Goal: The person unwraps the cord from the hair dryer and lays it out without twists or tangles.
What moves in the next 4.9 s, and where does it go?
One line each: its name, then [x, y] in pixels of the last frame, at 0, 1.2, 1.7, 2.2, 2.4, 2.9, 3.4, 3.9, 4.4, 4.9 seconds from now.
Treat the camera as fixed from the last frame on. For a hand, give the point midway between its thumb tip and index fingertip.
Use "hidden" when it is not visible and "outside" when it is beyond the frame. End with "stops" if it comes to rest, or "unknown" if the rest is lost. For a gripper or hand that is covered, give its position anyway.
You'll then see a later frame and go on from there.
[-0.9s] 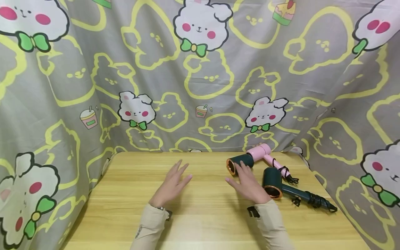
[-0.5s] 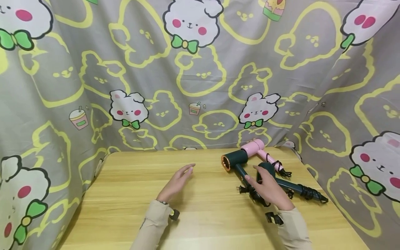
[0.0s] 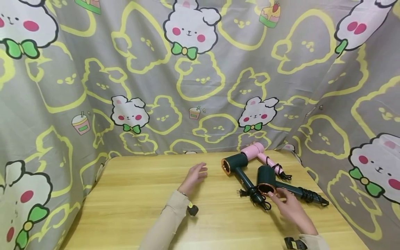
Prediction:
dark green hair dryer with black cord: [241, 173] [245, 175] [242, 181] [243, 182] [243, 182] [242, 184] [235, 185] [221, 184] [208, 184] [192, 179]
left hand: [205, 165] [226, 159] [221, 166] [222, 160] [225, 162] [223, 166] [215, 167] [202, 167] [189, 168] [177, 166]
right hand: [274, 191] [272, 200] [279, 202] [284, 205] [281, 206] [273, 202] [267, 196] [257, 189] [247, 180] [233, 172]

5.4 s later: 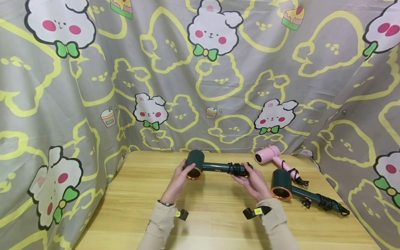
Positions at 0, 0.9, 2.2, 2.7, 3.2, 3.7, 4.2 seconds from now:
dark green hair dryer with black cord: [209, 167] [203, 169] [200, 172] [200, 176] [200, 178] stops
left hand: [190, 162] [189, 164] [193, 174] [192, 176] [193, 178] stops
right hand: [244, 164] [238, 165] [232, 166] [239, 161] [242, 159] [249, 156] [252, 154]

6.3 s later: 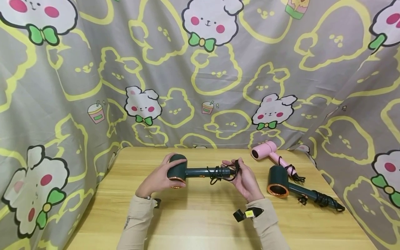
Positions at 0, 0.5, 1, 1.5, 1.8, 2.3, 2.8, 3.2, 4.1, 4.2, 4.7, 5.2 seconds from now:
right hand: [236, 160] [240, 157] [237, 171] [235, 182] [235, 183] [237, 182] [240, 176] [243, 173] [244, 169] stops

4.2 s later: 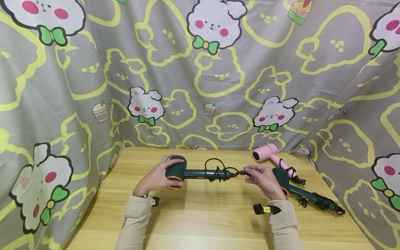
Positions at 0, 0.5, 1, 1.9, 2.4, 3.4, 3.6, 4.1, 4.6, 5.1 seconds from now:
right hand: [245, 170] [245, 170] [245, 170] [245, 170] [245, 168] [249, 163] [249, 162] [251, 162] [249, 165] [247, 168]

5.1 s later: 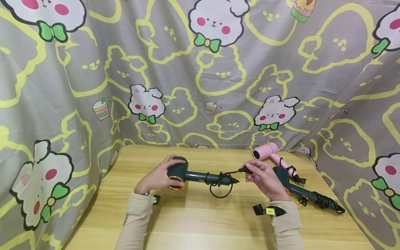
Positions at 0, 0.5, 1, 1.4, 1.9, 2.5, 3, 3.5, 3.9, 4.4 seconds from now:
right hand: [248, 167] [246, 168] [246, 171] [246, 176] [246, 180] [244, 179] [239, 176] [238, 175] [239, 171] [242, 167]

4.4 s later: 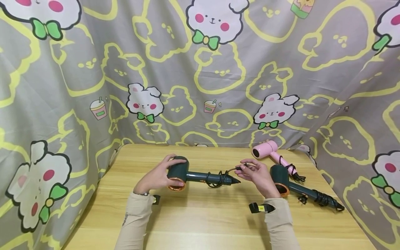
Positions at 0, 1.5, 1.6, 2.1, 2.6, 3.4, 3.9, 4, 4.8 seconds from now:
right hand: [241, 165] [238, 167] [238, 167] [237, 167] [238, 164] [235, 164] [236, 167] [235, 169] [225, 181]

